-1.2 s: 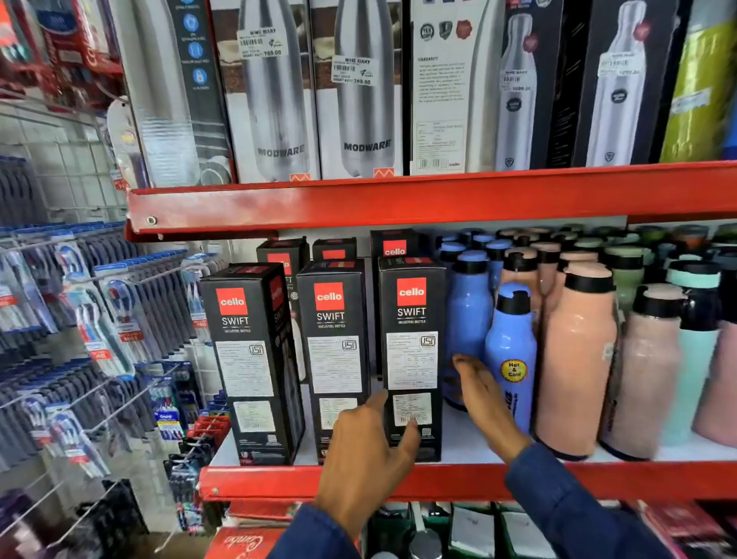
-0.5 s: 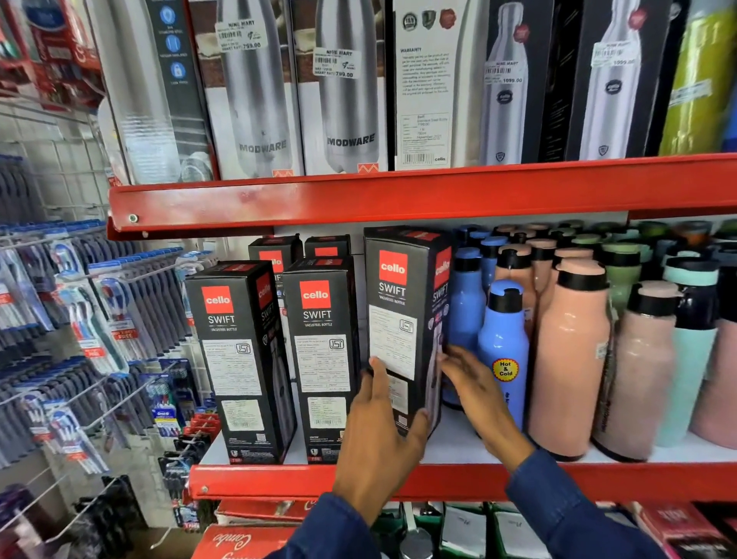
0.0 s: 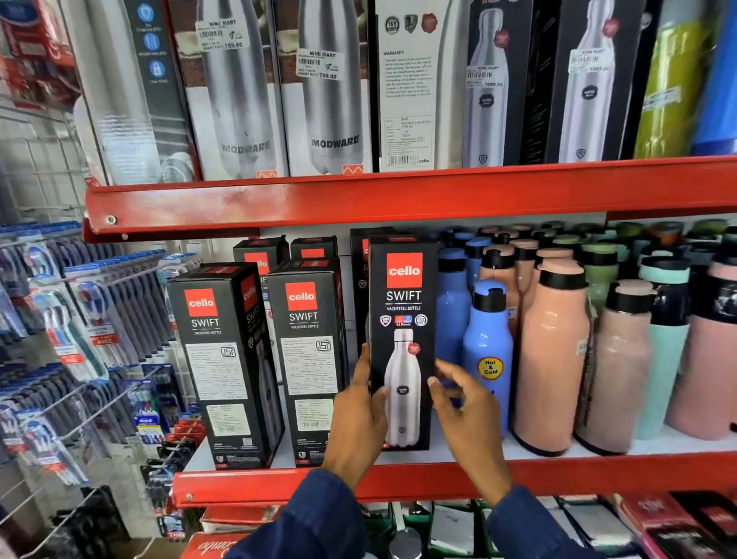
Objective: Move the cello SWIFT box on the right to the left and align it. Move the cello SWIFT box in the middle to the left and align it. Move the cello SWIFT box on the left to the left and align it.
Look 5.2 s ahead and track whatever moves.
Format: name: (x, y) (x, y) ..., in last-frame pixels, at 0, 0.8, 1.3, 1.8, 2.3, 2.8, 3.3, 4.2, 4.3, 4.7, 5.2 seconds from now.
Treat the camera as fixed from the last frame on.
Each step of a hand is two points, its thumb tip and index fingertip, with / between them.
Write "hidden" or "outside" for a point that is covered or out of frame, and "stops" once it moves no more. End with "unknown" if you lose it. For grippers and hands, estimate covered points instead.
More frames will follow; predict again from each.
black cello SWIFT bottle box: (403, 343) (398, 358) stops
black cello SWIFT bottle box: (309, 363) (309, 363) (309, 363) (282, 351) (305, 343) (309, 358) (312, 363) stops
black cello SWIFT bottle box: (225, 367) (225, 367) (225, 367) (225, 367) (225, 367) (225, 367) (225, 367) (205, 351) (199, 348) (217, 345) (238, 361)
left hand: (383, 386)/(368, 337) (371, 417)/(366, 383) (314, 406)/(270, 367) (329, 413)/(265, 368) (282, 419)/(266, 352) (295, 399)/(284, 358) (282, 426)/(281, 393) (219, 409)/(169, 363) (202, 407)/(169, 356) (201, 403)/(210, 361) (220, 411)/(219, 371)
right hand: (433, 382)/(430, 362) (439, 410)/(439, 389) (333, 403)/(345, 365) (347, 396)/(327, 368) (315, 417)/(335, 369) (330, 407)/(343, 374) (342, 419)/(347, 385) (242, 385)/(251, 350) (231, 389)/(248, 351) (242, 394)/(251, 362) (251, 412)/(261, 381)

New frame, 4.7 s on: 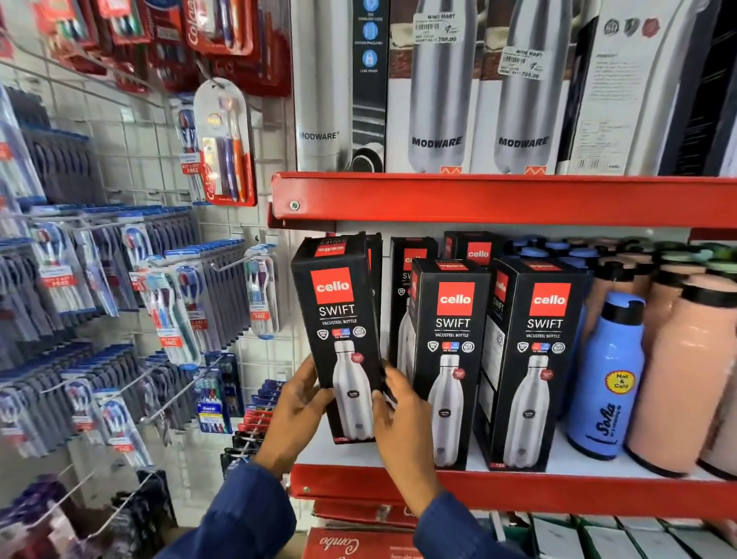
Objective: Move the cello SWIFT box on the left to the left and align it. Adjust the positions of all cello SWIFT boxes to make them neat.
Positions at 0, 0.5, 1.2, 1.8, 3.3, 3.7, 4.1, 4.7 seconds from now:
black cello SWIFT bottle box: (342, 339) (357, 356) (352, 361) stops
left hand: (326, 396)/(334, 354) (337, 405)/(334, 365) (334, 447)/(336, 412) (323, 448)/(308, 410) (416, 470)/(396, 415) (427, 466)/(399, 412) (506, 465)/(482, 404) (543, 433)/(504, 387)
right hand: (375, 390)/(381, 358) (377, 409)/(382, 378) (379, 438)/(381, 408) (394, 455)/(395, 417) (467, 487)/(465, 421) (464, 484)/(466, 419) (571, 442)/(570, 414) (595, 414)/(570, 392)

